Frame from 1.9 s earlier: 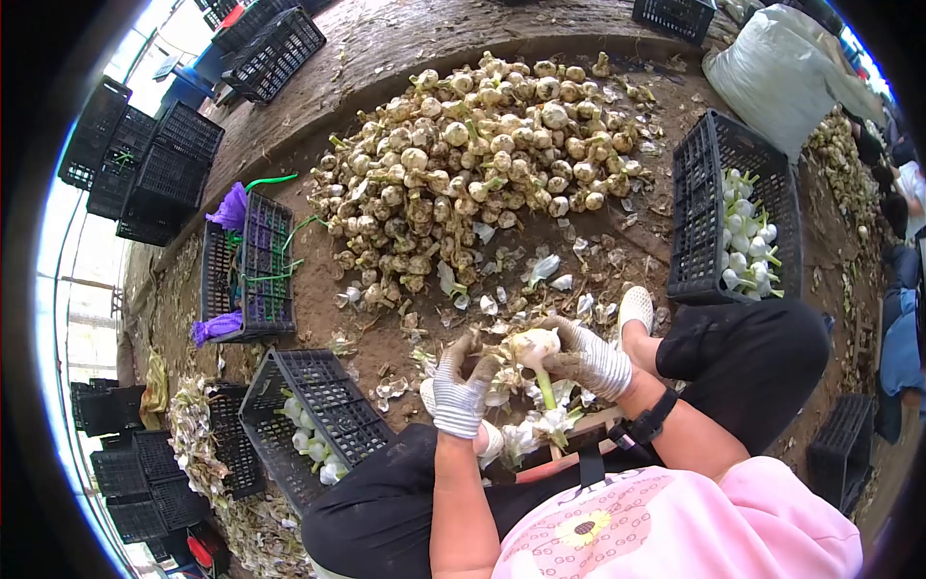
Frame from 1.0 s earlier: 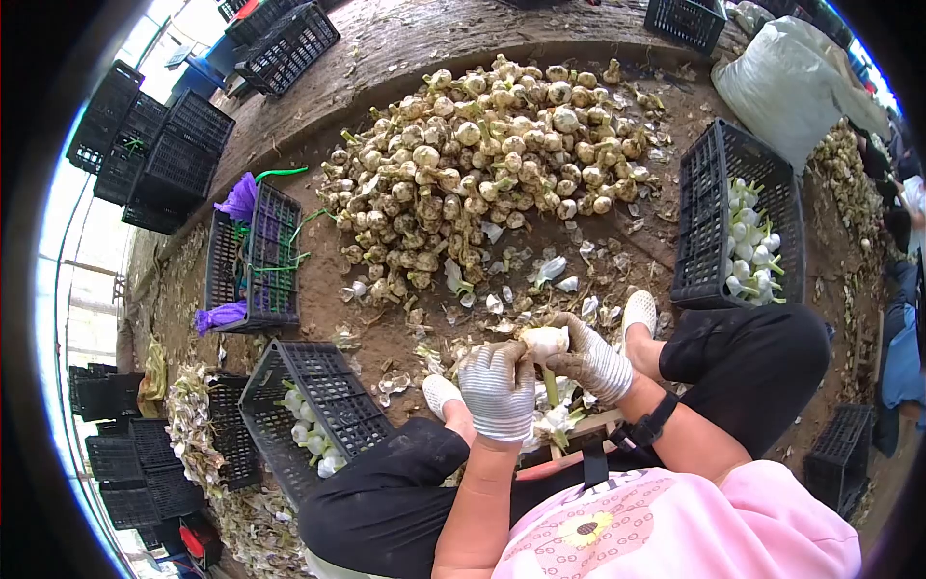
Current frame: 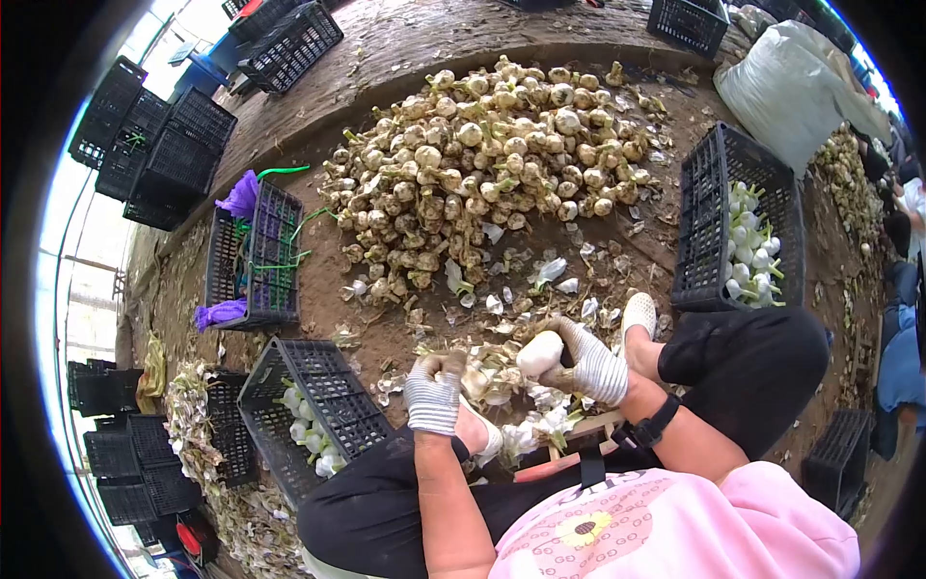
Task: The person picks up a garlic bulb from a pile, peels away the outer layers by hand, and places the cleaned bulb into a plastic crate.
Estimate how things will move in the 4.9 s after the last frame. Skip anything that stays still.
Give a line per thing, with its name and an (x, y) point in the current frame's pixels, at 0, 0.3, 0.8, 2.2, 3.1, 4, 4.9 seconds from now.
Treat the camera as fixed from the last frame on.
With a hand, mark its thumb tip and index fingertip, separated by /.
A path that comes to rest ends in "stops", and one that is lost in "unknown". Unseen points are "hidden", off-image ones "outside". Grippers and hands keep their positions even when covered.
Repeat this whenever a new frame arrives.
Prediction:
garlic bulb: (540, 353) (534, 352) (532, 359) (537, 356) (290, 441) hidden hidden
garlic bulb: hidden hidden hidden hidden hidden (473, 305) (532, 347)
left hand: (462, 356)/(448, 350) (554, 368)/(531, 342) (540, 359)/(515, 335) (461, 340)/(458, 337) (305, 374)/(317, 367) (460, 297)/(460, 295) (542, 360)/(519, 330)
right hand: (538, 381)/(535, 333) (540, 375)/(532, 327) (546, 380)/(533, 319) (536, 373)/(533, 339) (521, 359)/(506, 346) (527, 334)/(532, 310) (548, 338)/(543, 334)

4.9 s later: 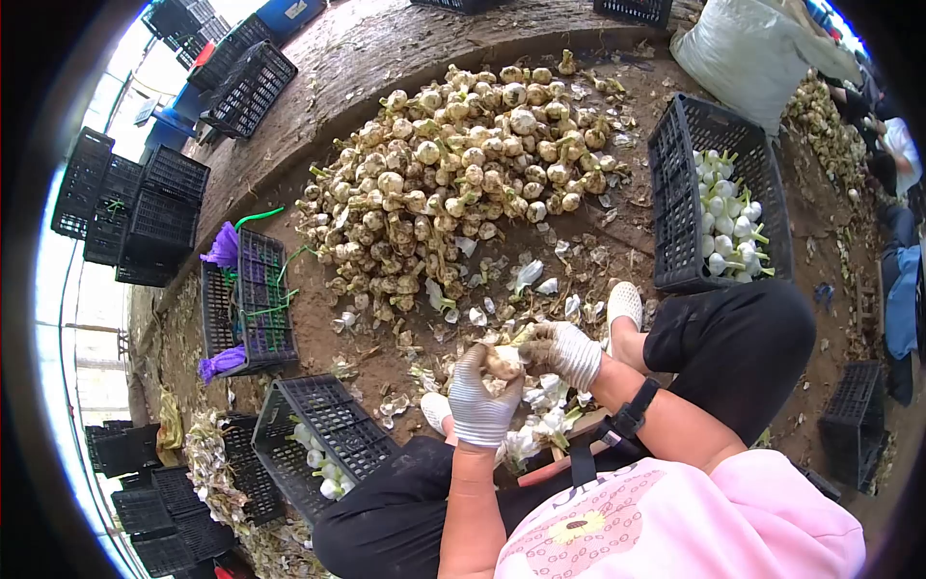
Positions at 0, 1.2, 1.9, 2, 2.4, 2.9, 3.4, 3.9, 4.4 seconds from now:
garlic bulb: (503, 362) (526, 349) (533, 360) (535, 361) (532, 366) (528, 353) (516, 374) (543, 371) (545, 363)
left hand: (514, 374)/(486, 349) (498, 364)/(489, 354) (500, 364)/(489, 356) (488, 360)/(480, 354) (432, 358)/(425, 350) (515, 378)/(486, 355) (479, 357)/(477, 360) (439, 350)/(436, 345) (515, 353)/(507, 354)
right hand: (518, 351)/(515, 347) (517, 369)/(513, 341) (515, 383)/(504, 350) (518, 391)/(506, 351) (526, 383)/(505, 350) (520, 373)/(514, 336) (514, 392)/(508, 355) (542, 332)/(511, 357) (550, 325)/(524, 348)

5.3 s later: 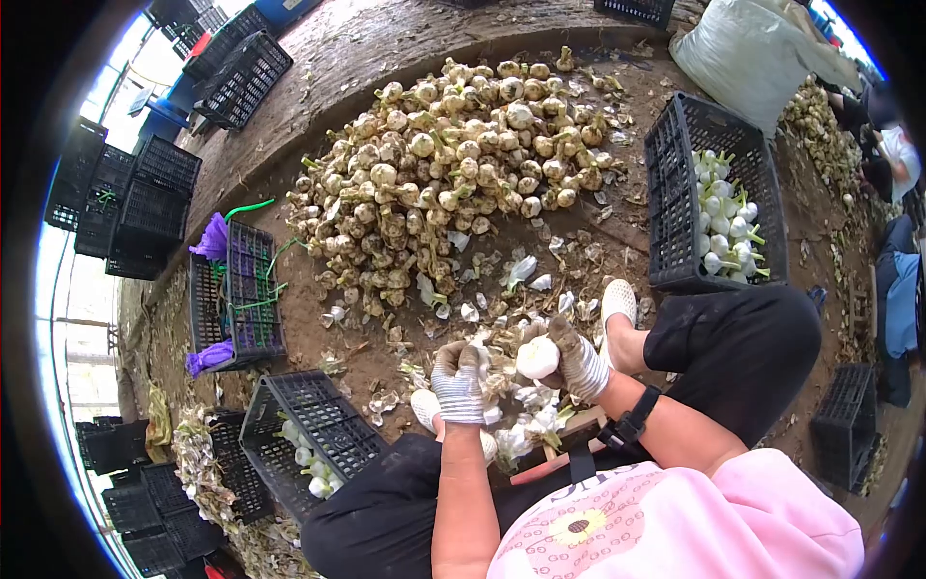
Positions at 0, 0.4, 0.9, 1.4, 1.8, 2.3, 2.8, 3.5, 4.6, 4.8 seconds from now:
garlic bulb: (537, 358) (733, 258) (756, 260) stops
garlic bulb: hidden hidden hidden (432, 318) (499, 351) (502, 355) (489, 372) (504, 349) (540, 357) (536, 354)
left hand: (469, 347)/(469, 345) (506, 360)/(506, 360) (418, 290)/(399, 283) (427, 286)/(412, 278) (522, 350)/(490, 313) (526, 382)/(507, 347) (467, 364)/(485, 353) (461, 376)/(469, 330) (451, 361)/(439, 349) (523, 375)/(501, 354)
right hand: (557, 319)/(526, 340) (672, 254)/(640, 245) (518, 336)/(512, 339) (520, 325)/(518, 320) (526, 315)/(523, 317) (524, 341)/(512, 338) (518, 373)/(511, 359) (516, 377)/(507, 346) (553, 312)/(512, 348) (553, 312)/(510, 346)

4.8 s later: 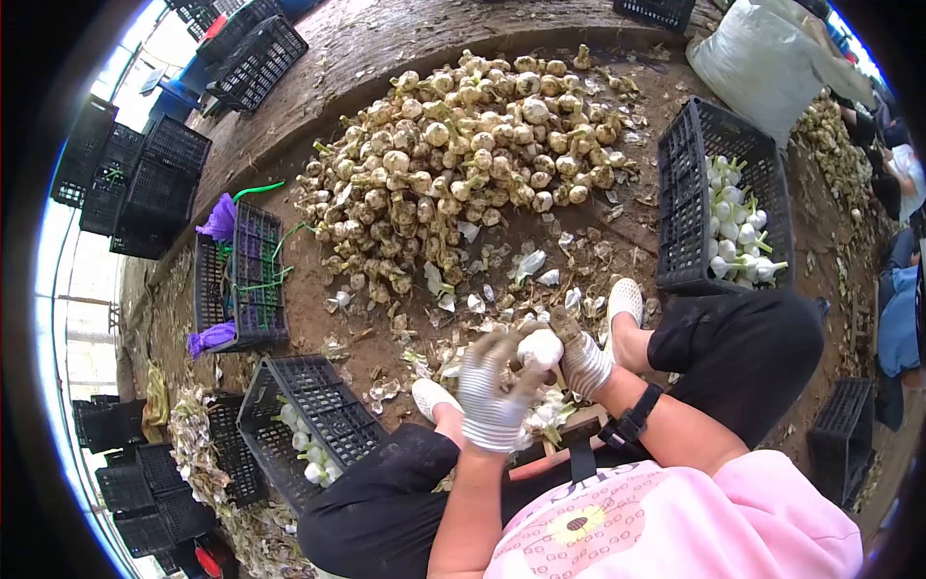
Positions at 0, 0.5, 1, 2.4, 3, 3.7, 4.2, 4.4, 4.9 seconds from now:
garlic bulb: (540, 349) (543, 340) (315, 472) (315, 472) hidden hidden hidden hidden hidden
garlic bulb: hidden hidden hidden hidden hidden hidden (357, 206) (372, 240) (497, 342)
black plastic crate: (310, 430) (310, 430) (310, 430) (310, 430) (305, 431) (296, 374) stops
heap of garlic peels: (541, 413) (541, 413) (541, 413) (461, 467) (442, 445) stops
left hand: (531, 366)/(510, 344) (513, 379)/(495, 342) (392, 357)/(395, 353) (439, 431)/(432, 422) (310, 400)/(303, 398) (317, 286)/(299, 282) (373, 218)/(358, 205) (387, 243)/(366, 236) (514, 359)/(480, 319)
right hand: (564, 304)/(519, 337) (529, 335)/(502, 338) (505, 325)/(491, 327) (510, 314)/(500, 314) (504, 330)/(497, 326) (515, 333)/(509, 330) (528, 319)/(522, 318) (522, 317)/(515, 314) (512, 323)/(508, 325)

